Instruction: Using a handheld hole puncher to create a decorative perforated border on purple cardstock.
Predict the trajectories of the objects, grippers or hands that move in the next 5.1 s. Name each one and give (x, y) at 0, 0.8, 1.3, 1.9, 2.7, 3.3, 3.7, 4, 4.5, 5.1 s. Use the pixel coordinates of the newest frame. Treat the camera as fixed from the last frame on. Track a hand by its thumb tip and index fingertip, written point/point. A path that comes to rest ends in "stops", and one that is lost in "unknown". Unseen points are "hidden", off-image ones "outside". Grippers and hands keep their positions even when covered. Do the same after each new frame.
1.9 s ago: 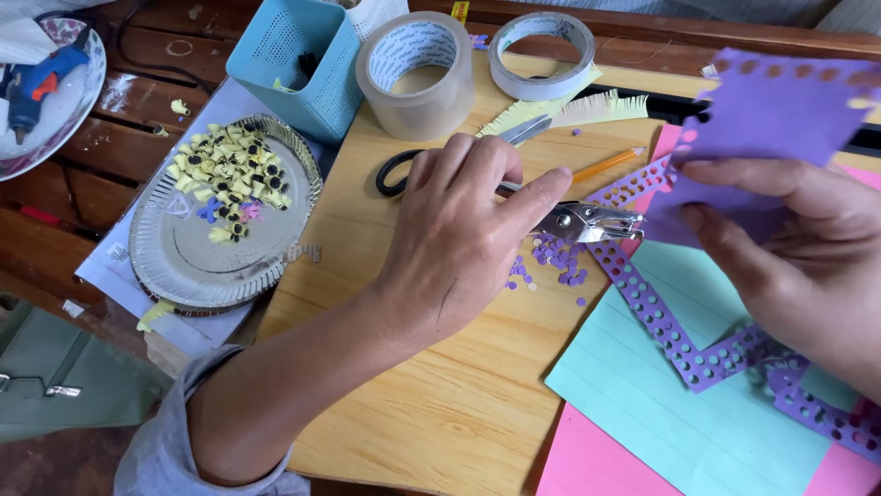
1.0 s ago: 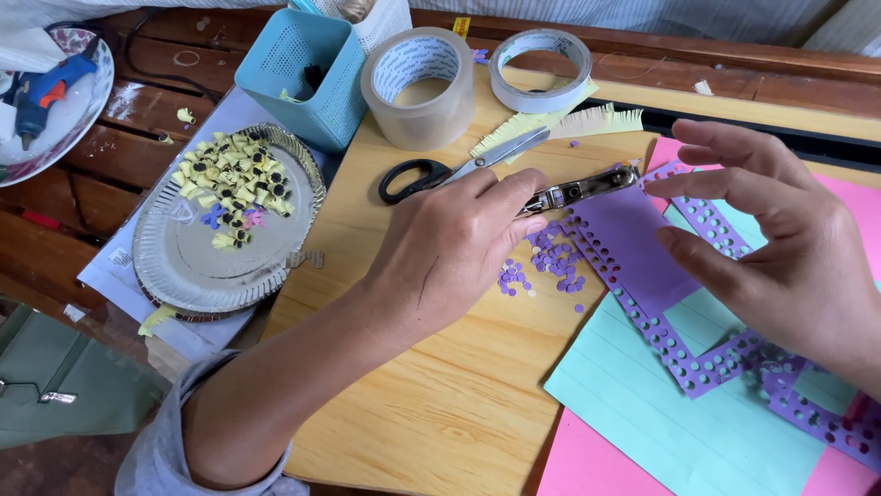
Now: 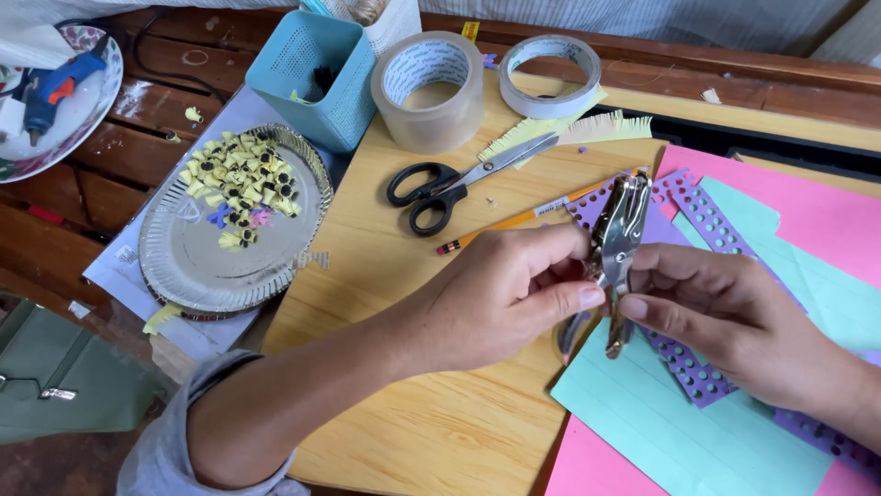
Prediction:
metal hole puncher: (614, 258) (616, 263) (617, 264) (591, 221) (633, 226) (615, 207) (619, 215) (604, 206) (599, 211) (596, 222)
left hand: (597, 292)/(599, 291) (597, 302)/(575, 283) (600, 313)/(597, 285) (561, 205)/(593, 192) (664, 244)/(678, 252) (596, 240)/(589, 232) (603, 248)/(602, 236) (597, 237)/(601, 207) (587, 259)/(589, 207) (583, 265)/(591, 221)
right hand: (624, 306)/(587, 297) (626, 319)/(605, 345) (619, 318)/(581, 325) (703, 242)/(666, 211) (644, 283)/(634, 266) (645, 218)/(642, 141) (627, 282)/(663, 151) (618, 276)/(606, 225) (623, 271)/(612, 220) (613, 278)/(602, 235)

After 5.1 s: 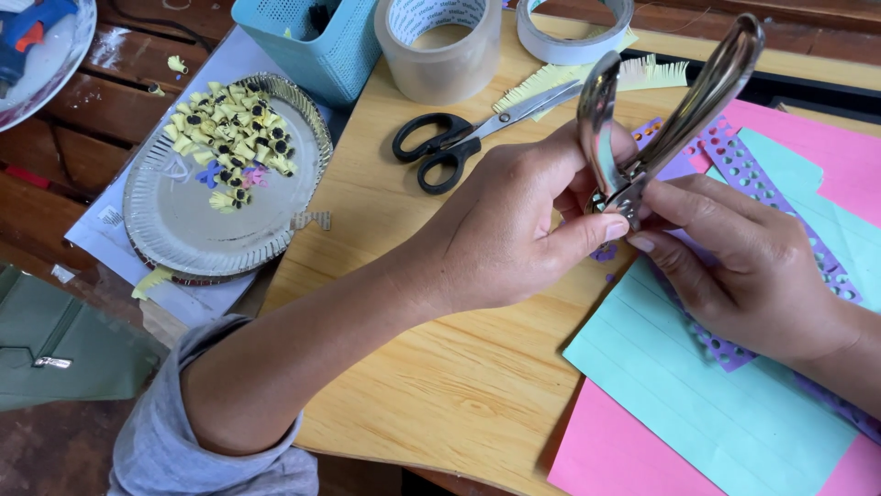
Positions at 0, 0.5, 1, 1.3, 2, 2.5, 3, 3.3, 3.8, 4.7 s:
metal hole puncher: (630, 176) (630, 170) (614, 168) (612, 182) (629, 189) (654, 210) (603, 181) (606, 189) (734, 174) (708, 209)
left hand: (617, 224)/(630, 173) (614, 221)/(631, 164) (619, 216)/(623, 172) (618, 229)/(625, 188) (623, 235)/(642, 181) (610, 256)/(628, 214) (581, 210)/(570, 201) (590, 220)/(590, 222) (648, 205)/(653, 180) (662, 219)/(676, 177)
right hand: (643, 241)/(633, 193) (643, 237)/(645, 199) (641, 236)/(626, 208) (628, 269)/(621, 216) (610, 278)/(602, 239) (608, 277)/(607, 260) (606, 251)/(615, 181) (669, 209)/(740, 167) (696, 196)/(700, 172) (661, 246)/(673, 198)

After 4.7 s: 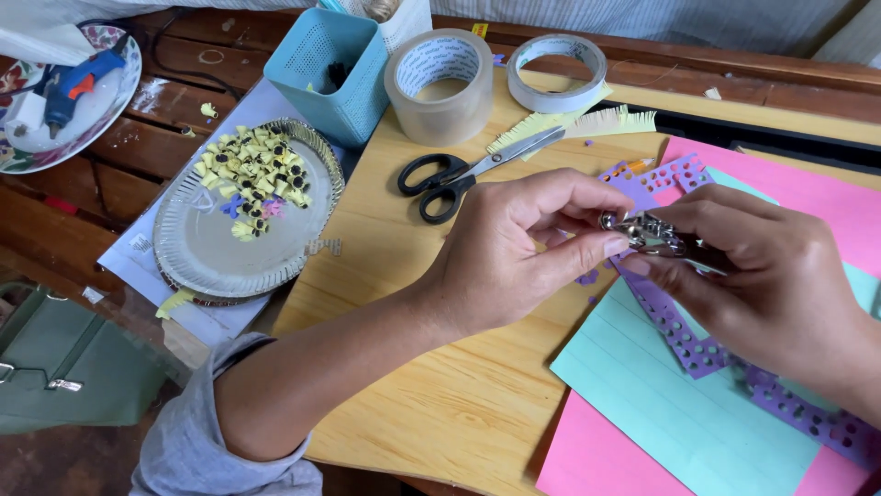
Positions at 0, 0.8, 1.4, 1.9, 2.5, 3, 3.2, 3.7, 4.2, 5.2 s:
metal hole puncher: (663, 237) (657, 223) (708, 199) (697, 191) (704, 178) (719, 163) (719, 163) (714, 167) (721, 202) (637, 217)
black-handled scissors: (479, 167) (479, 167) (479, 167) (491, 157) (476, 161) (545, 173) (553, 187) (532, 177) (489, 171) (490, 167)
left hand: (622, 244)/(631, 210) (625, 237)/(609, 223) (596, 213)/(603, 161) (501, 205)/(476, 194) (438, 183)/(447, 172) (485, 196)/(521, 179) (491, 215)/(528, 195) (481, 206)/(512, 185) (444, 188)/(458, 182) (627, 252)/(650, 186)
right hand: (630, 270)/(639, 228) (647, 256)/(637, 245) (690, 222)/(709, 214) (671, 213)/(701, 193) (682, 200)/(711, 188) (695, 175)/(736, 181) (699, 179)/(738, 174) (698, 182)/(725, 174) (692, 218)/(698, 241) (724, 253)/(676, 184)

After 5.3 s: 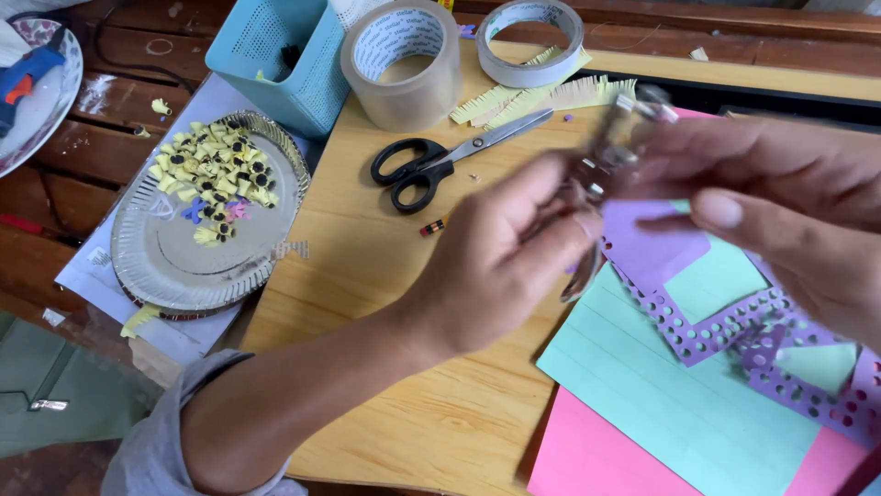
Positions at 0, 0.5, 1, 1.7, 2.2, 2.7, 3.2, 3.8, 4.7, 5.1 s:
metal hole puncher: (603, 172) (469, 161) (529, 154) (527, 120) (528, 116) (557, 196) (567, 205) (559, 211) (557, 209) (557, 216)
purple cardstock piece: (644, 237) (624, 218) (620, 195) (631, 235) (618, 197) (742, 122) (732, 149) (708, 154) (720, 140) (715, 145)
purple perforated border strip: (665, 320) (665, 320) (662, 311) (693, 374) stops
left hand: (596, 219)/(615, 195) (487, 131)/(527, 140) (523, 206)/(567, 146) (556, 202)/(541, 162) (551, 179)/(551, 141) (520, 217)/(525, 196) (546, 234)/(532, 207) (542, 239)/(513, 214) (494, 218)/(512, 213) (495, 223)/(508, 218)
right hand: (710, 211)/(656, 130) (646, 261)/(656, 207) (612, 239)/(619, 200) (666, 203)/(676, 114) (607, 257)/(584, 231) (668, 183)/(666, 156) (650, 199)/(654, 181) (664, 200)/(658, 187) (678, 185)/(661, 167) (676, 185)/(659, 171)

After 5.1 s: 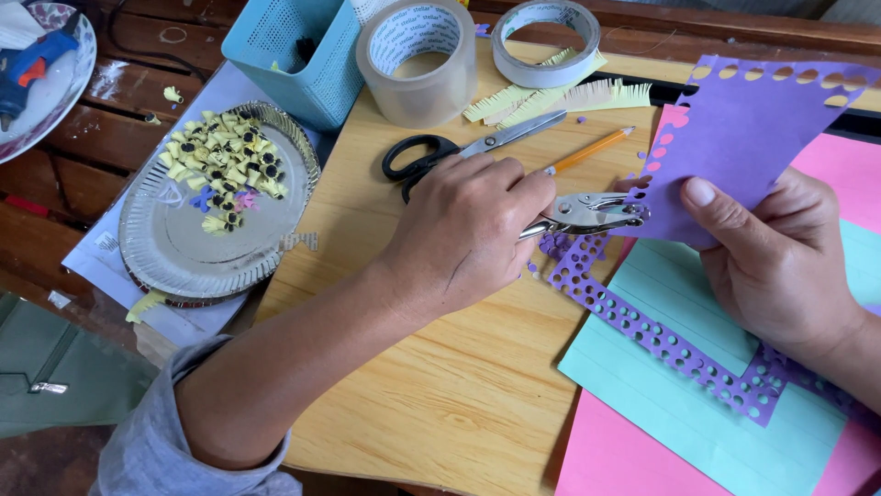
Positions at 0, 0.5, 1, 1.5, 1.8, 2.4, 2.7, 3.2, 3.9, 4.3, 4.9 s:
metal hole puncher: (574, 214) (572, 207) (572, 214) (572, 218) (570, 219) (570, 223) (569, 223) (571, 199) stops
purple cardstock piece: (741, 146) (747, 144) (747, 142) (744, 144) (757, 135) (752, 134) (749, 138) (785, 113) (780, 149) (774, 153) (770, 157)
left hand: (510, 219)/(524, 214) (506, 216)/(522, 206) (511, 227)/(525, 214) (511, 231)/(523, 219) (519, 231)/(529, 215) (516, 236)/(526, 220) (509, 237)/(524, 222) (509, 216)/(533, 202) (535, 210)/(545, 198) (542, 212)/(543, 198) (540, 220)/(533, 200)
right hand: (696, 187)/(680, 172) (696, 186)/(681, 163) (696, 184)/(671, 166) (694, 188)/(674, 164) (699, 182)/(669, 163) (701, 184)/(681, 165) (698, 187)/(690, 172) (752, 138)/(714, 112) (700, 180)/(692, 174) (693, 190)/(672, 187) (680, 200)/(655, 200)

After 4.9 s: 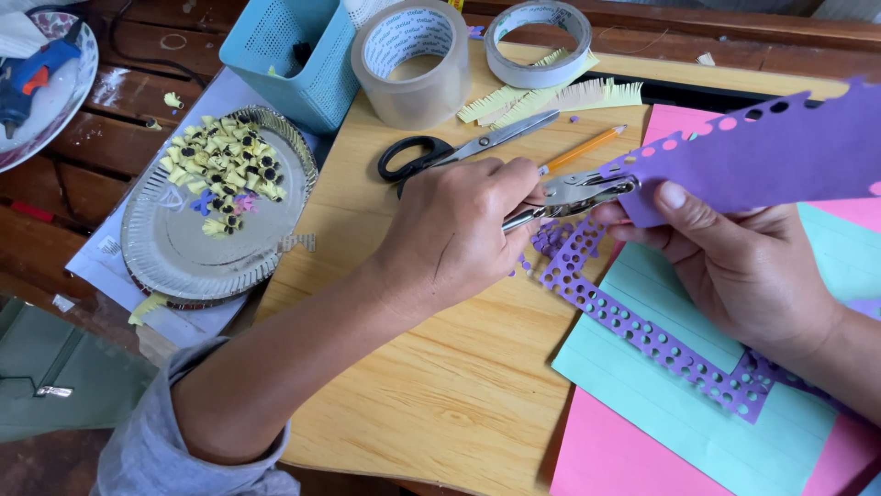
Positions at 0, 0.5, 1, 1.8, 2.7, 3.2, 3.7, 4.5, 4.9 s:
metal hole puncher: (564, 196) (564, 194) (562, 198) (569, 208) (575, 214) (577, 217) (578, 223) (576, 231) (555, 153)
purple cardstock piece: (757, 156) (760, 161) (760, 167) (760, 166) (764, 162) (766, 161) (766, 162) (760, 167) (740, 150)
left hand: (533, 221)/(525, 200) (523, 209)/(527, 196) (523, 224)/(524, 202) (522, 223)/(529, 211) (532, 226)/(537, 216) (525, 229)/(532, 221) (529, 235)/(537, 224) (519, 241)/(530, 233) (549, 186)/(527, 173)
right hand: (670, 199)/(645, 199) (692, 175)/(672, 168) (684, 178)/(663, 159) (685, 176)/(659, 158) (688, 168)/(663, 144) (691, 170)/(672, 162) (693, 168)/(677, 154) (681, 177)/(672, 162) (683, 186)/(662, 199)

